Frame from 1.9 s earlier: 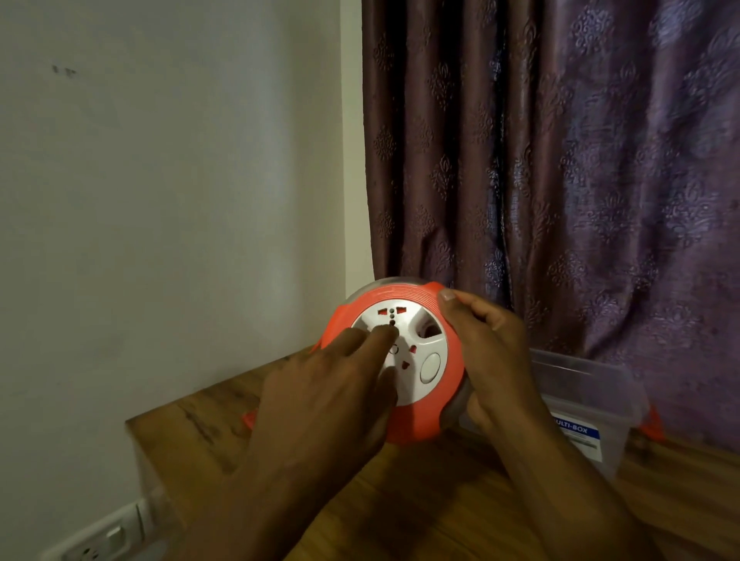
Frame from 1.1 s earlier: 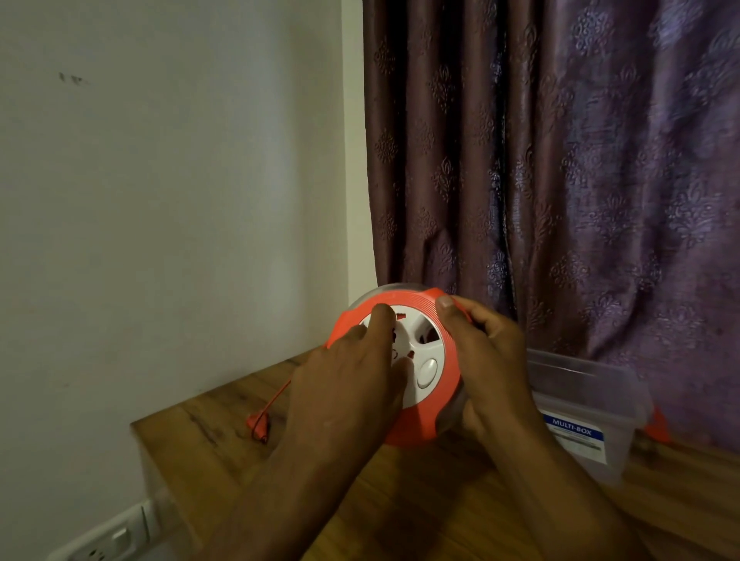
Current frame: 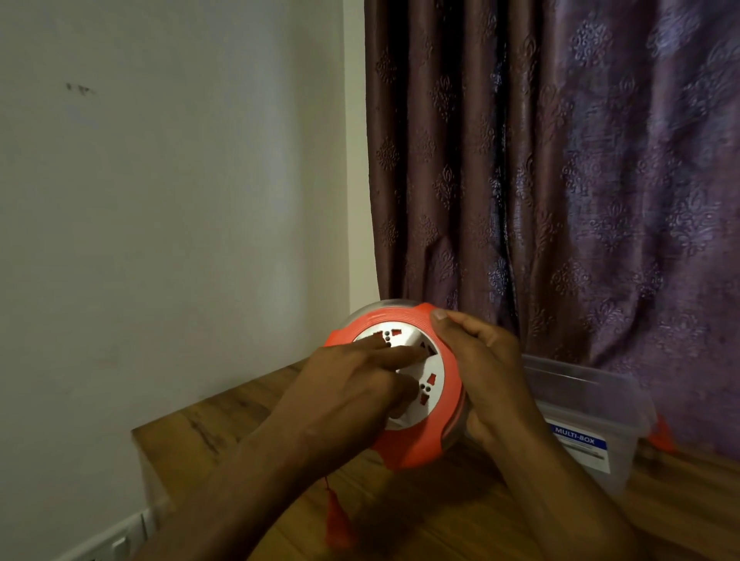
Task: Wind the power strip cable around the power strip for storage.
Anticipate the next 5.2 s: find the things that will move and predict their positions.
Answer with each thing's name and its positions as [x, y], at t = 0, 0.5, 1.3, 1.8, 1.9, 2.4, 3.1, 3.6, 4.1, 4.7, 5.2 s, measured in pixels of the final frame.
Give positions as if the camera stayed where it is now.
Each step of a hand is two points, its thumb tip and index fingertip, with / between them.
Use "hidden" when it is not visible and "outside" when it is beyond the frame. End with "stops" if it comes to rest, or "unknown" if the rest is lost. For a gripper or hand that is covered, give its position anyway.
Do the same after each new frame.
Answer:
round orange and white power strip reel: [393, 377] [393, 371] [401, 369] [396, 377] [398, 377] [398, 371] [403, 349] [404, 358] [409, 355] [403, 363] [392, 370]
left hand: [380, 419]/[400, 413] [434, 377]/[406, 310] [404, 395]/[433, 331] [388, 417]/[412, 406] [389, 421]/[412, 408] [366, 355]/[373, 327] [408, 400]/[443, 332] [382, 413]/[433, 352] [387, 408]/[441, 352] [352, 336]/[349, 316] [367, 339]/[323, 292]
right hand: [431, 310]/[424, 309] [433, 307]/[428, 304] [444, 305]/[436, 304] [436, 311]/[430, 311] [436, 311]/[429, 312] [440, 307]/[432, 308] [461, 295]/[448, 293] [453, 294]/[433, 306] [469, 293]/[440, 308] [460, 307]/[437, 313] [449, 315]/[425, 319]

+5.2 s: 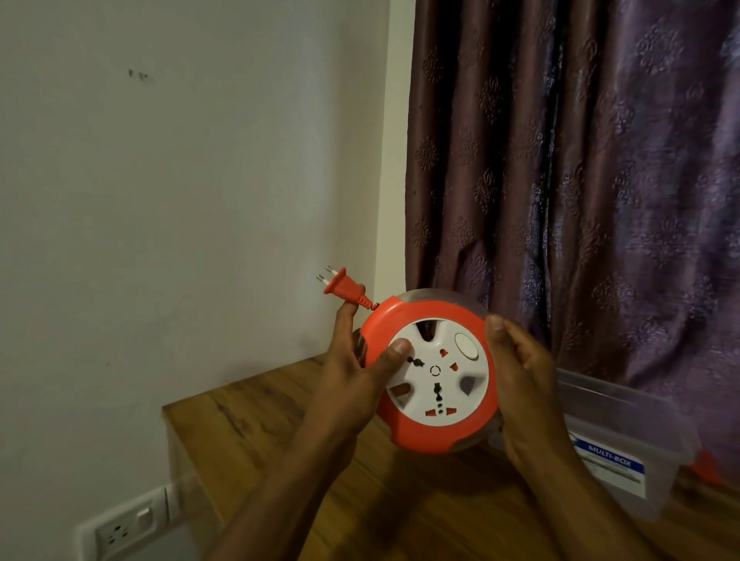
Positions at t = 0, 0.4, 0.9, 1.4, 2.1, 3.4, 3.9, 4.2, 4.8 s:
round orange and white power strip reel: [432, 371] [430, 376] [432, 382] [433, 381] [428, 393] [383, 375] [393, 385] [390, 385] [395, 368]
left hand: [412, 338]/[366, 288] [371, 322]/[378, 313] [352, 320]/[373, 322] [344, 320]/[368, 324] [344, 328]/[354, 333] [339, 332]/[308, 321] [353, 342]/[320, 325] [353, 339]/[323, 319] [310, 324]/[332, 329]
right hand: [496, 321]/[468, 322] [487, 320]/[461, 321] [485, 317]/[459, 330] [478, 312]/[459, 327] [474, 320]/[452, 330] [363, 396]/[377, 326] [373, 398]/[383, 330] [367, 395]/[388, 331] [365, 387]/[397, 325]

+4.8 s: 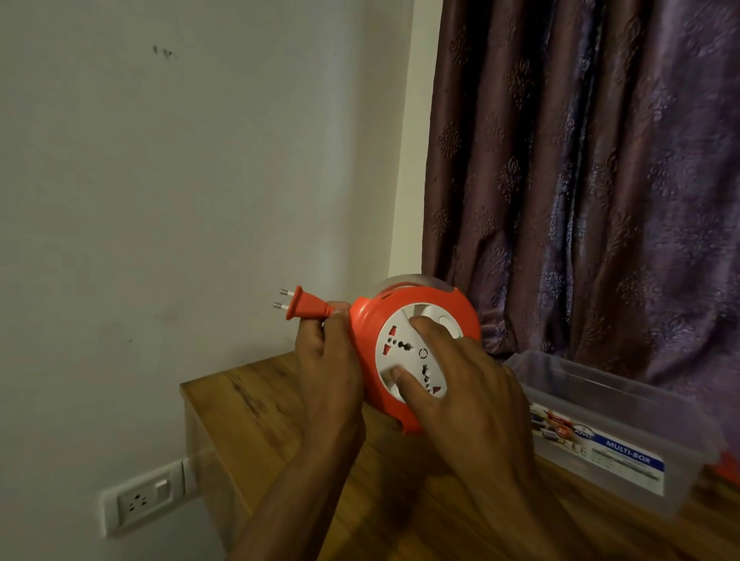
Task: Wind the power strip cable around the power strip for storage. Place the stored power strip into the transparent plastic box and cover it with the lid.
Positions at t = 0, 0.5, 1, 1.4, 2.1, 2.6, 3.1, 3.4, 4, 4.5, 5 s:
round orange and white power strip reel: [417, 353] [429, 345] [432, 351] [428, 357] [406, 467] [414, 484] [395, 476] stops
transparent plastic box with red latches: [612, 433] [612, 433] [612, 433] [612, 433] [612, 433] [612, 433] [612, 433] [614, 438] [617, 448] [570, 491] [546, 554]
left hand: [333, 307]/[354, 312] [363, 313]/[370, 304] [382, 317]/[360, 298] [379, 319]/[353, 301] [350, 417]/[355, 428] [339, 428]/[337, 448] [320, 410]/[311, 403] [387, 401]/[377, 380] [487, 408]/[485, 392] [517, 455]/[520, 457] outside/[497, 529]
right hand: [386, 371]/[419, 311] [397, 360]/[428, 302] [400, 355]/[438, 304] [397, 357]/[436, 306] [437, 426]/[436, 437] [439, 433]/[444, 455] [445, 435]/[442, 442] [519, 373]/[508, 382] [656, 445]/[617, 428] [680, 473]/[649, 482] [626, 445]/[612, 455]

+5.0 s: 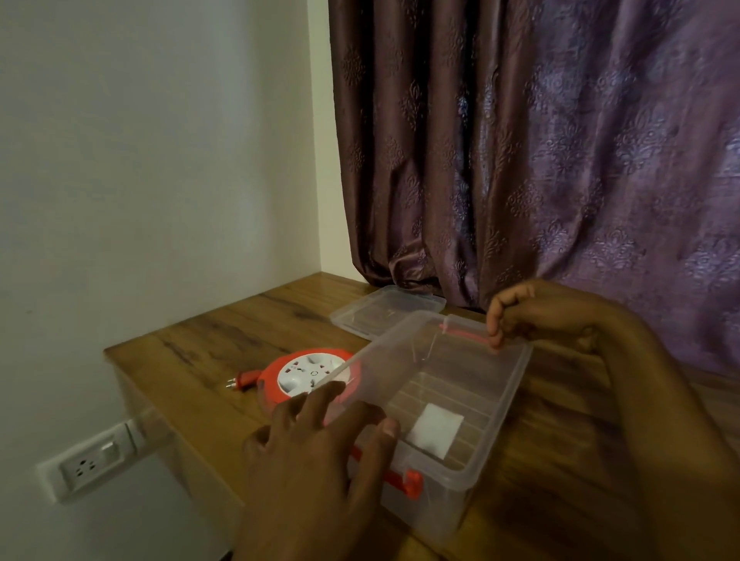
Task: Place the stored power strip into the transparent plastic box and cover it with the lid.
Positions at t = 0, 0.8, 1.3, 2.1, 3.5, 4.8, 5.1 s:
round orange and white power strip reel: [310, 383] [310, 383] [310, 384] [336, 280] [433, 402] [407, 388] [407, 388]
transparent plastic box with red latches: [430, 414] [407, 416] stops
left hand: [384, 427]/[382, 398] [262, 369]/[266, 376] [264, 370]/[272, 382] [267, 252]/[283, 239] [455, 461]/[437, 396] [370, 333]/[379, 309] [373, 336]/[374, 330]
right hand: [503, 328]/[489, 336] [343, 309]/[353, 313] [342, 353]/[345, 354] [366, 258]/[360, 245] [422, 354]/[403, 340] [447, 295]/[436, 289] [461, 271]/[452, 267]

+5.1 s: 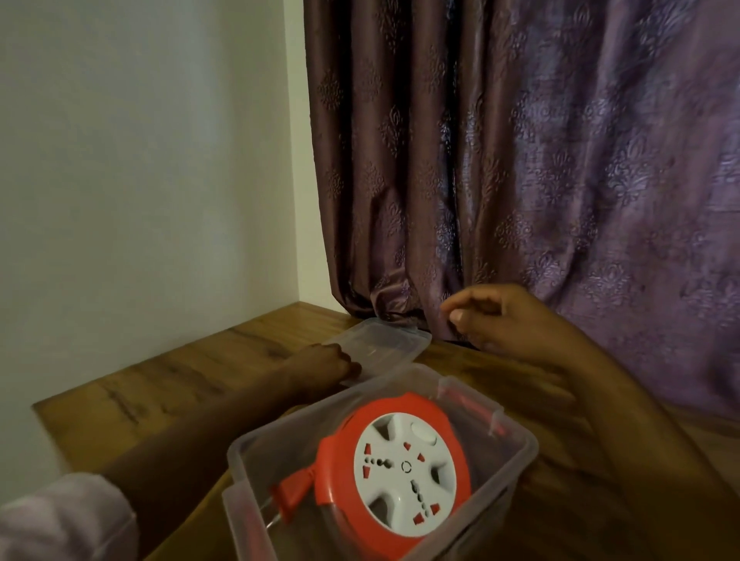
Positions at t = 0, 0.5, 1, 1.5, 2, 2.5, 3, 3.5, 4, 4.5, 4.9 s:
round orange and white power strip reel: [398, 474] [398, 474] [398, 474] [398, 474] [398, 474] [398, 474] [398, 474] [398, 474] [398, 474] [427, 422] [413, 419]
transparent plastic box with red latches: [383, 482] [383, 482] [383, 482] [383, 482] [383, 482] [383, 482] [383, 482] [383, 482] [383, 482] [423, 443] [420, 438]
transparent plastic lid: [376, 349] [342, 318] [375, 342] [391, 465] [385, 474] [387, 479] [383, 440] [382, 442] [386, 438] [421, 395] [419, 395]
left hand: [353, 380]/[354, 372] [336, 291]/[333, 289] [234, 325]/[257, 322] [241, 431]/[251, 430] [254, 464]/[247, 428] [253, 483]/[243, 456] [270, 447]/[283, 460] [271, 429]/[245, 415] [288, 412]/[273, 394] [449, 408]/[407, 363] [481, 463]/[469, 376]
right hand: [449, 314]/[439, 309] [436, 313]/[430, 297] [463, 278]/[456, 298] [454, 380]/[478, 403] [439, 404]/[469, 415] [450, 428]/[471, 421] [404, 398]/[406, 364] [304, 447]/[300, 398] [302, 438]/[297, 396] [463, 359]/[467, 373] [460, 356]/[490, 375]

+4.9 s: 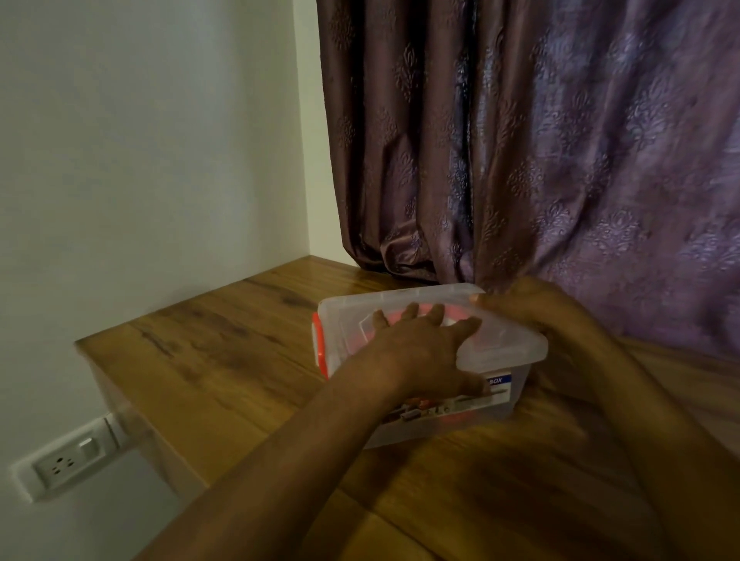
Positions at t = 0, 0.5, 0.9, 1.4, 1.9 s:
round orange and white power strip reel: [425, 350] [420, 332] [415, 283] [414, 280] [404, 282]
transparent plastic box with red latches: [430, 369] [408, 342] [405, 291] [406, 286] [399, 287]
transparent plastic lid: [430, 331] [408, 311] [406, 263] [407, 260] [398, 256]
left hand: [487, 384]/[478, 312] [439, 351]/[452, 307] [391, 319]/[379, 257] [393, 322]/[381, 256] [359, 303]/[335, 246]
right hand: [469, 298]/[496, 316] [469, 298]/[472, 293] [460, 265]/[452, 271] [456, 257]/[450, 263] [410, 276]/[419, 242]

